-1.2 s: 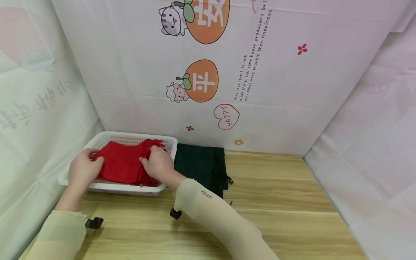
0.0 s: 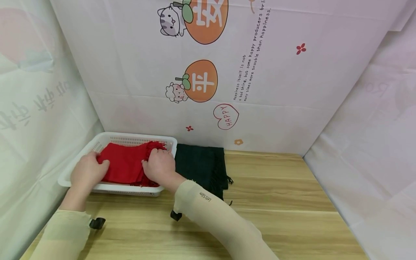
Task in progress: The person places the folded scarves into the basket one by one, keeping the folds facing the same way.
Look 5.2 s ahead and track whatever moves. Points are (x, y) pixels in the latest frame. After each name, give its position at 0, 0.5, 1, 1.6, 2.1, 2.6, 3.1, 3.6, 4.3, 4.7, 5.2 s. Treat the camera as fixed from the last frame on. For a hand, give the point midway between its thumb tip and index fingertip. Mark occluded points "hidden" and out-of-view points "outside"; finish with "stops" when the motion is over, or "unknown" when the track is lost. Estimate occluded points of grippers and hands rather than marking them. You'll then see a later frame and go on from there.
left hand: (105, 157) (106, 158) (108, 157) (110, 155) (110, 153) (123, 154) (134, 155) (143, 155) (155, 153) (161, 153) (175, 151)
right hand: (153, 161) (154, 161) (154, 161) (155, 163) (158, 165) (166, 165) (177, 164) (187, 163) (198, 163) (205, 163) (210, 164)

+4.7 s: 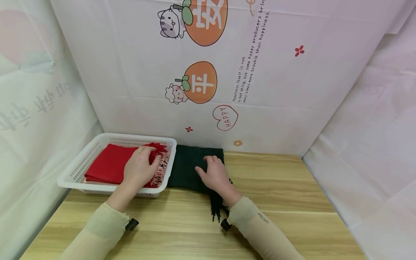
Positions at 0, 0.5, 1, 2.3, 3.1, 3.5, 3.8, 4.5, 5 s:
left hand: (161, 153) (174, 152) (183, 154) (200, 167) (200, 174) (199, 175) stops
right hand: (204, 163) (210, 164) (214, 165) (221, 165) (223, 166) (223, 167) stops

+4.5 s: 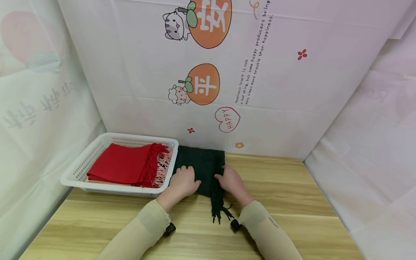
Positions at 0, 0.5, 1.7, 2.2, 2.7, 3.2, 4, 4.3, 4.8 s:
dark green fringed scarf: (202, 170) (203, 171) (209, 175) (209, 176) (209, 176) (210, 177) (213, 181) stops
right hand: (223, 171) (226, 172) (235, 176) (235, 172) (233, 171) (234, 174) (236, 175) (234, 173) (232, 177)

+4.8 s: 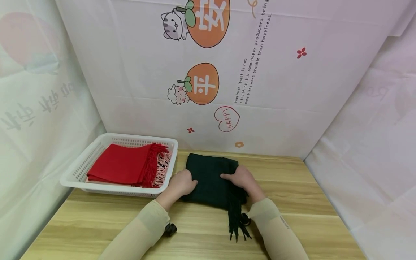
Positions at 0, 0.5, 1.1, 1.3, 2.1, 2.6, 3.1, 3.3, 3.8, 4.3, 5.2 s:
left hand: (198, 183) (197, 182) (196, 177) (196, 176) (197, 174) (198, 174) (199, 173) (199, 173) (199, 172) (200, 171) (200, 169)
right hand: (232, 176) (231, 174) (231, 174) (231, 173) (231, 170) (231, 169) (231, 169) (230, 169) (230, 168) (230, 168) (231, 164)

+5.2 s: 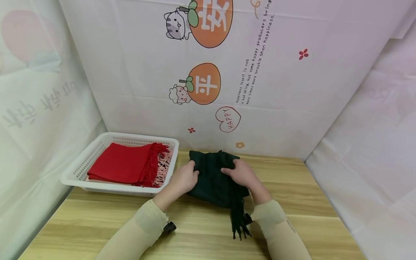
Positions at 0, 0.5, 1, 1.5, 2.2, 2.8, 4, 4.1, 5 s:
dark green fringed scarf: (214, 178) (213, 176) (211, 174) (206, 170) (195, 165) (183, 164) (160, 161) (157, 161) (143, 159)
left hand: (201, 169) (200, 165) (198, 161) (193, 157) (179, 152) (167, 152) (141, 147) (139, 147) (123, 147)
right hand: (232, 165) (232, 162) (231, 160) (226, 161) (217, 153) (205, 152) (181, 147) (180, 147) (167, 145)

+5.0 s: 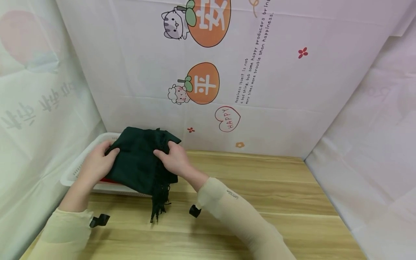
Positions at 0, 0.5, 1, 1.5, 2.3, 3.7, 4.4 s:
dark green fringed scarf: (142, 159) (135, 159) (130, 158) (126, 159) stops
left hand: (122, 147) (114, 148) (107, 147) (102, 147) (98, 148) (96, 155) (108, 151)
right hand: (166, 145) (159, 147) (153, 151) (149, 151) (145, 150) (149, 152) (150, 152)

